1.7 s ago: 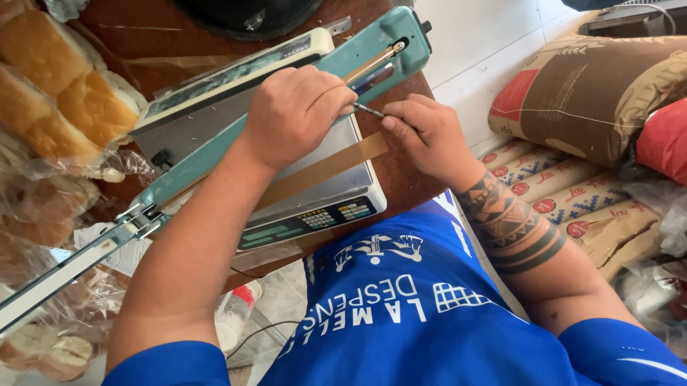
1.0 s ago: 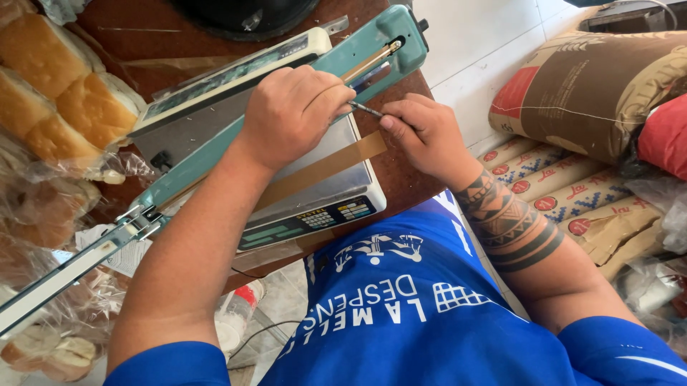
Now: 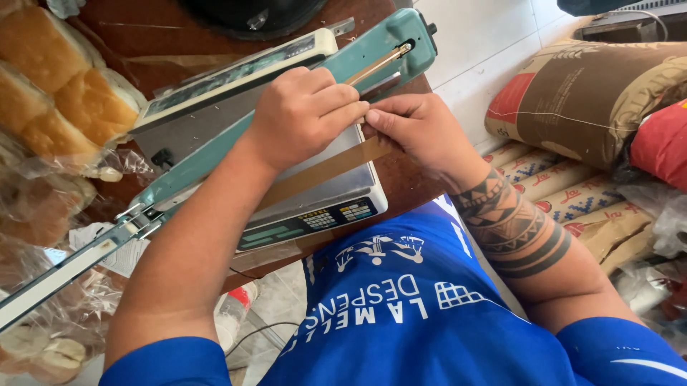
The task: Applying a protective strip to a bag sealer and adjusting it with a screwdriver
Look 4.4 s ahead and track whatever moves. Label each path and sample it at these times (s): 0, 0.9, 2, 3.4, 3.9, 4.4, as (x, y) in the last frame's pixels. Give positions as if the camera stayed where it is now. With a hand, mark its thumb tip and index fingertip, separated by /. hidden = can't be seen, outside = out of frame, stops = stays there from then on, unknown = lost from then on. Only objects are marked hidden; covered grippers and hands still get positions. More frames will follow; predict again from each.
yellow-handled screwdriver: (391, 142) (402, 160) (409, 162) hidden (440, 163) (415, 165)
left hand: (361, 97)/(362, 105) (367, 99)/(355, 107) (355, 95)/(352, 104) (358, 102)/(358, 57) (360, 95)/(356, 48) (338, 63)/(343, 55)
right hand: (367, 115)/(360, 125) (365, 111)/(361, 117) (367, 119)/(359, 120) (394, 99)/(389, 105) (392, 89)/(395, 81) (391, 86)/(393, 78)

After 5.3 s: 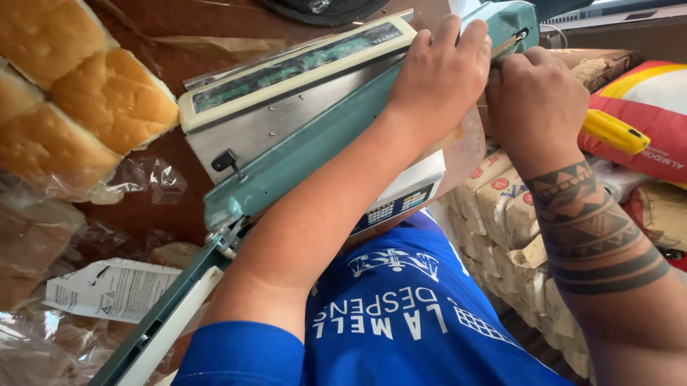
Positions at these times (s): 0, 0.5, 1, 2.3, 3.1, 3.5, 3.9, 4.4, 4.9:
yellow-handled screwdriver: (606, 129) (573, 142) (541, 155) (445, 160) stops
left hand: (475, 43)/(477, 46) (480, 45)/(478, 48) (484, 43)/(476, 52) (473, 67)/(493, 57) (469, 91)/(505, 54) (469, 91)/(505, 52) (468, 89)/(501, 52) (479, 69)/(501, 50) (477, 64)/(500, 51)
right hand: (498, 70)/(512, 86) (501, 78)/(506, 93) (501, 75)/(502, 87) (434, 101)/(439, 105) (499, 90)/(493, 96) (494, 81)/(489, 85) (497, 75)/(491, 84) (496, 73)/(491, 80) (497, 73)/(498, 73)

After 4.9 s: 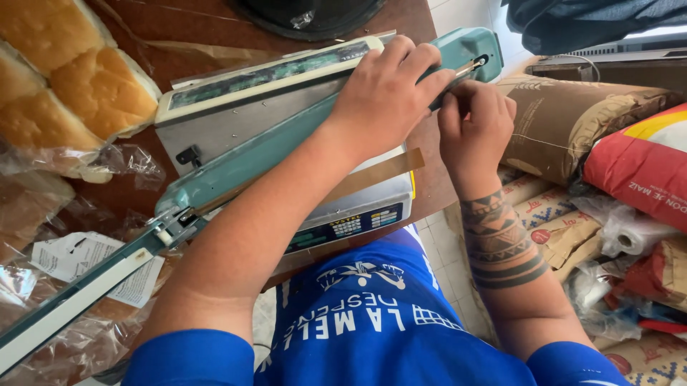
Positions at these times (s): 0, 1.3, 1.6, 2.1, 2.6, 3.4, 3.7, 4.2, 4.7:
right hand: (456, 97)/(456, 96) (459, 94)/(459, 96) (460, 95)/(459, 98) (455, 94)/(457, 99) (455, 94)/(457, 94) (456, 89)/(462, 109) (459, 92)/(456, 114) (460, 97)/(460, 112) (451, 103)/(452, 111)

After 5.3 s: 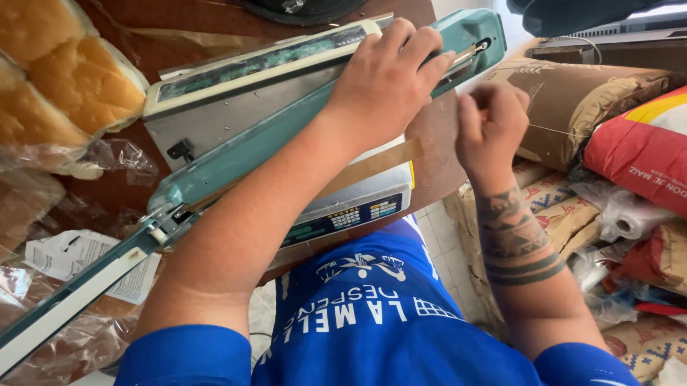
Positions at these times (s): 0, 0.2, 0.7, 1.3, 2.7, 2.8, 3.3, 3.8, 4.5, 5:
yellow-handled screwdriver: (412, 174) (412, 174) (417, 172) (507, 173) (526, 138) stops
left hand: (424, 70)/(449, 53) (428, 72)/(451, 55) (427, 91)/(452, 57) (427, 97)/(452, 58) (425, 90)/(452, 55) (423, 86)/(452, 55) (423, 85)/(452, 55) (424, 78)/(451, 54) stops
right hand: (468, 96)/(471, 103) (436, 153)/(439, 149) (407, 167)/(421, 168) (495, 186)/(513, 166) (534, 147)/(540, 128) (533, 149)/(540, 126) (533, 149)/(541, 126) (533, 153)/(540, 130) (534, 152)/(539, 131) (530, 148)/(544, 124)

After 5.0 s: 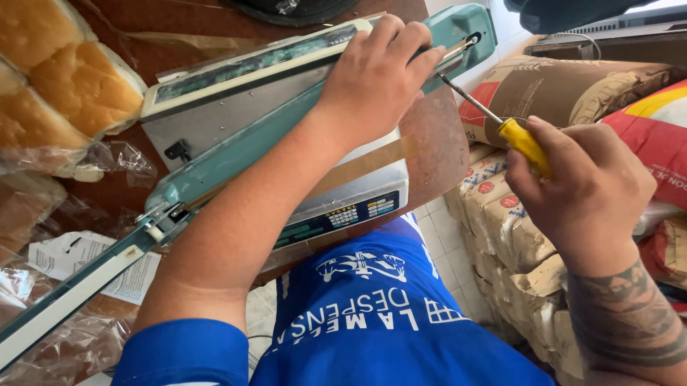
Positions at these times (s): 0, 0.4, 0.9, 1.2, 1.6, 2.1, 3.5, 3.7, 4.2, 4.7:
yellow-handled screwdriver: (509, 129) (508, 127) (508, 120) (509, 125) (513, 121) (513, 120) (513, 115) (511, 121) (514, 112) (513, 118)
right hand: (521, 142)/(534, 118) (514, 164)/(551, 112) (539, 120)/(542, 106) (525, 155)/(563, 138) (512, 144)/(561, 106) (529, 139)/(540, 117) (526, 134)/(557, 119) (518, 128)/(548, 110) (535, 126)/(544, 106) (532, 151)/(564, 127)

